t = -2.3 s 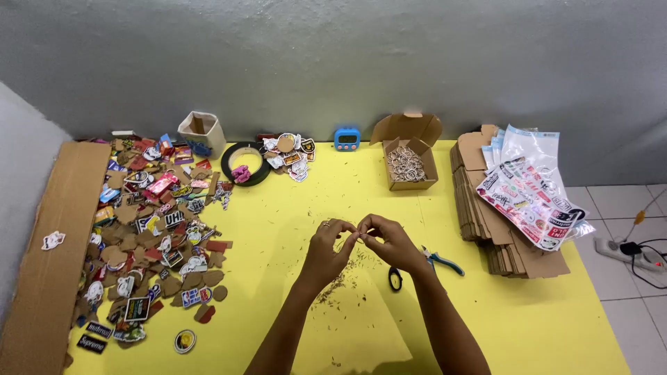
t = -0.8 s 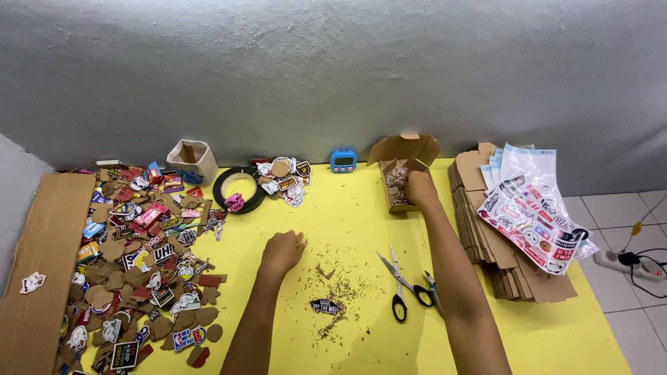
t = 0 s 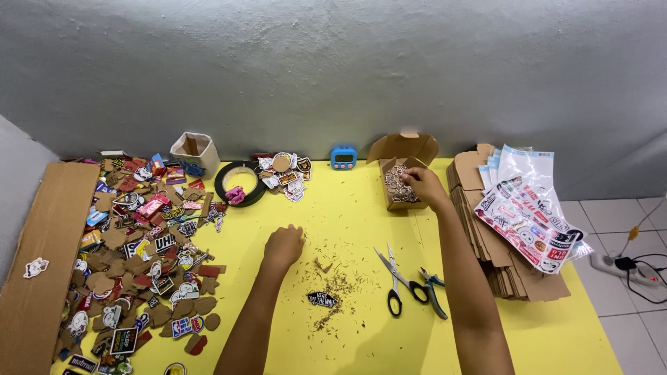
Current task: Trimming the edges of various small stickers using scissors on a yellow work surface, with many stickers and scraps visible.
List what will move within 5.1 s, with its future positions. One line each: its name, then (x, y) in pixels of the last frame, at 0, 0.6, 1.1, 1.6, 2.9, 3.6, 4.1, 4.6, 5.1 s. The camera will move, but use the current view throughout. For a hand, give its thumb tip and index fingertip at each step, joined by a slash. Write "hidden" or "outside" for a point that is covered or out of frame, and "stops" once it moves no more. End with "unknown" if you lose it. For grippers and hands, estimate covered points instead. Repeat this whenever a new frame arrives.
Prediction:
small metal keychain fitting: hidden hidden hidden hidden hidden hidden (410, 182) (389, 215) (370, 252)
left hand: (302, 240)/(300, 230) (303, 241)/(300, 229) (303, 241)/(300, 228) (302, 242)/(300, 229) (303, 242)/(301, 228) (303, 242)/(300, 229) (302, 243)/(299, 229) (342, 254)/(344, 246) (375, 264)/(368, 260)
right hand: (404, 178)/(401, 175) (406, 173)/(400, 174) (407, 172)/(403, 173) (408, 173)/(404, 174) (412, 172)/(407, 172) (409, 175)/(404, 175) (406, 187)/(405, 175) (396, 219)/(392, 205) (379, 253)/(370, 237)

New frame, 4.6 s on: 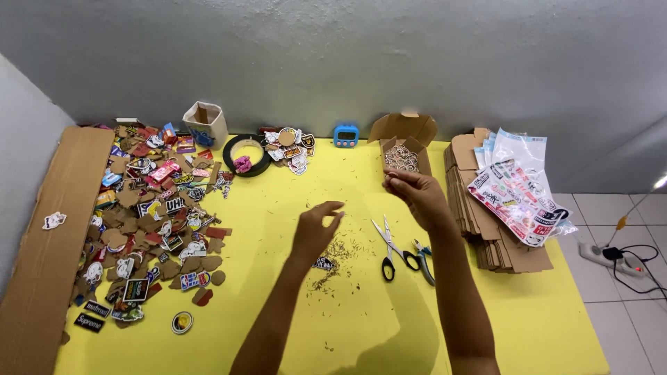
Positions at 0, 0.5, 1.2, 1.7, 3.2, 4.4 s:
blue-handled pliers: (422, 257) (422, 257) (422, 257) (422, 257) (422, 257) (370, 252)
small metal keychain fitting: (387, 180) (367, 209) (355, 220) (357, 225) (350, 227) (344, 242)
left hand: (342, 215)/(343, 207) (371, 220)/(366, 215) (368, 233)/(356, 226) (362, 232)/(355, 232) (349, 232)/(351, 227) (343, 246)/(339, 235)
right hand: (393, 183)/(390, 171) (375, 210)/(368, 197) (364, 218)/(362, 204) (359, 228)/(359, 213) (356, 235)/(352, 228) (362, 257)/(374, 248)

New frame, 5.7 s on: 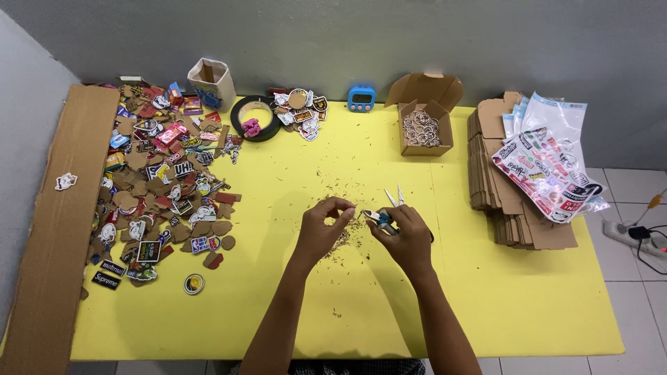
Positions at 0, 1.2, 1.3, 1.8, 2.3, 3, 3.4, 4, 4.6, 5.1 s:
small metal keychain fitting: (355, 209) (370, 214) (370, 214) (368, 211) (366, 212) stops
left hand: (354, 211)/(353, 209) (366, 215)/(368, 213) (369, 218)/(369, 213) (364, 214)/(368, 210) (362, 212)/(363, 212) (363, 214)/(361, 213) (362, 217)/(361, 215) (366, 216)/(366, 210) (364, 213)/(364, 212) (361, 217)/(360, 209)
right hand: (370, 222)/(380, 214) (373, 228)/(380, 218) (373, 228)/(379, 218) (372, 229)/(378, 219) (370, 233)/(378, 222) (376, 225)/(385, 201) (377, 222)/(387, 201) (374, 226)/(382, 206) (373, 224)/(382, 205) (376, 222)/(383, 215)

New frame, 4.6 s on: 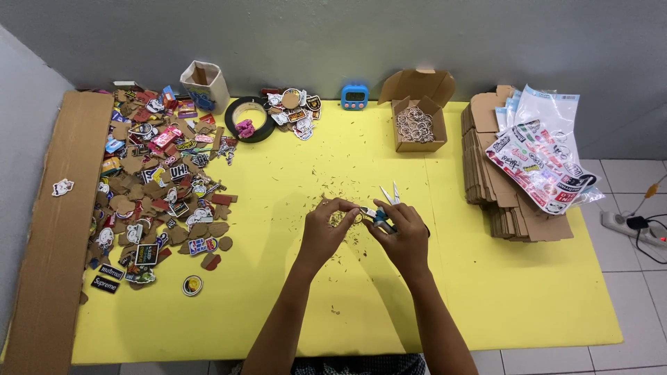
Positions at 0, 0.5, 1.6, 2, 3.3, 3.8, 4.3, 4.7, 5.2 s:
left hand: (357, 209)/(357, 208) (354, 214)/(353, 206) (355, 215)/(344, 204) (355, 215)/(341, 209) (353, 210)/(352, 212) (356, 210)/(356, 214) (333, 216)/(330, 208) (330, 234)/(328, 229) (339, 230)/(337, 219)
right hand: (367, 220)/(376, 201) (370, 219)/(377, 211) (373, 212)/(382, 218) (380, 220)/(383, 217) (363, 217)/(377, 222) (362, 215)/(375, 224) (367, 212)/(380, 220) (371, 214)/(383, 222) (366, 223)/(376, 230)

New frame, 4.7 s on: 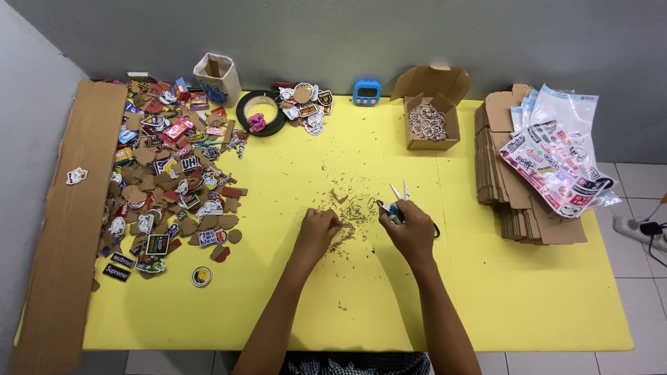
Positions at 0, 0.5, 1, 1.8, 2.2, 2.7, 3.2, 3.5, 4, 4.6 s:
blue-handled pliers: (391, 211) (385, 218) (382, 221) (375, 227) stops
black Vans sticker cutout: (338, 223) (340, 219) (338, 219) (340, 212) (341, 210) (344, 213) stops
small metal keychain fitting: (376, 202) (371, 209) (367, 213) (357, 218) (358, 218) (360, 221) stops
left hand: (339, 230)/(337, 225) (349, 227)/(347, 216) (349, 225)/(346, 216) (347, 215)/(346, 207) (347, 214)/(350, 209) (349, 223)/(352, 217) (350, 223)/(355, 218) stops
right hand: (381, 211)/(393, 220) (376, 220)/(386, 227) (372, 222)/(383, 230) (358, 236)/(379, 229) (363, 235)/(379, 230) (368, 234)/(377, 236) stops

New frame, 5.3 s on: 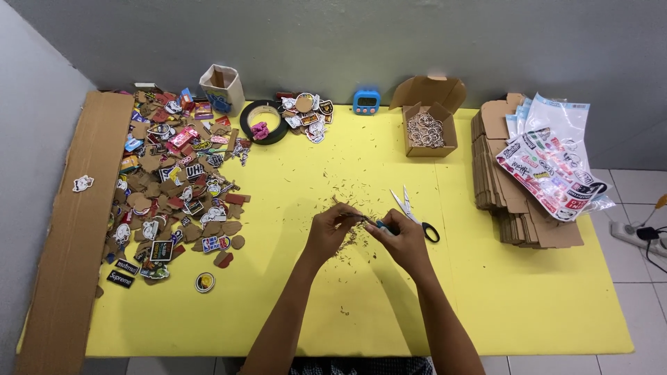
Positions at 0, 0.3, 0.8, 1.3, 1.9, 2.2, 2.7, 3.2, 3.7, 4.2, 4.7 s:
blue-handled pliers: (378, 225) (377, 225) (378, 222) (381, 223) (382, 228) (377, 231) (384, 228) (376, 229) (384, 232) (392, 229) (385, 228)
left hand: (358, 219)/(359, 217) (355, 222)/(355, 223) (358, 214)/(359, 213) (361, 215)/(360, 213) (360, 220)/(362, 221) (361, 225)/(363, 227) (365, 221)/(363, 218) (357, 222)/(356, 222) (368, 225)/(367, 221) (367, 225)/(369, 224) (365, 229)/(364, 231)

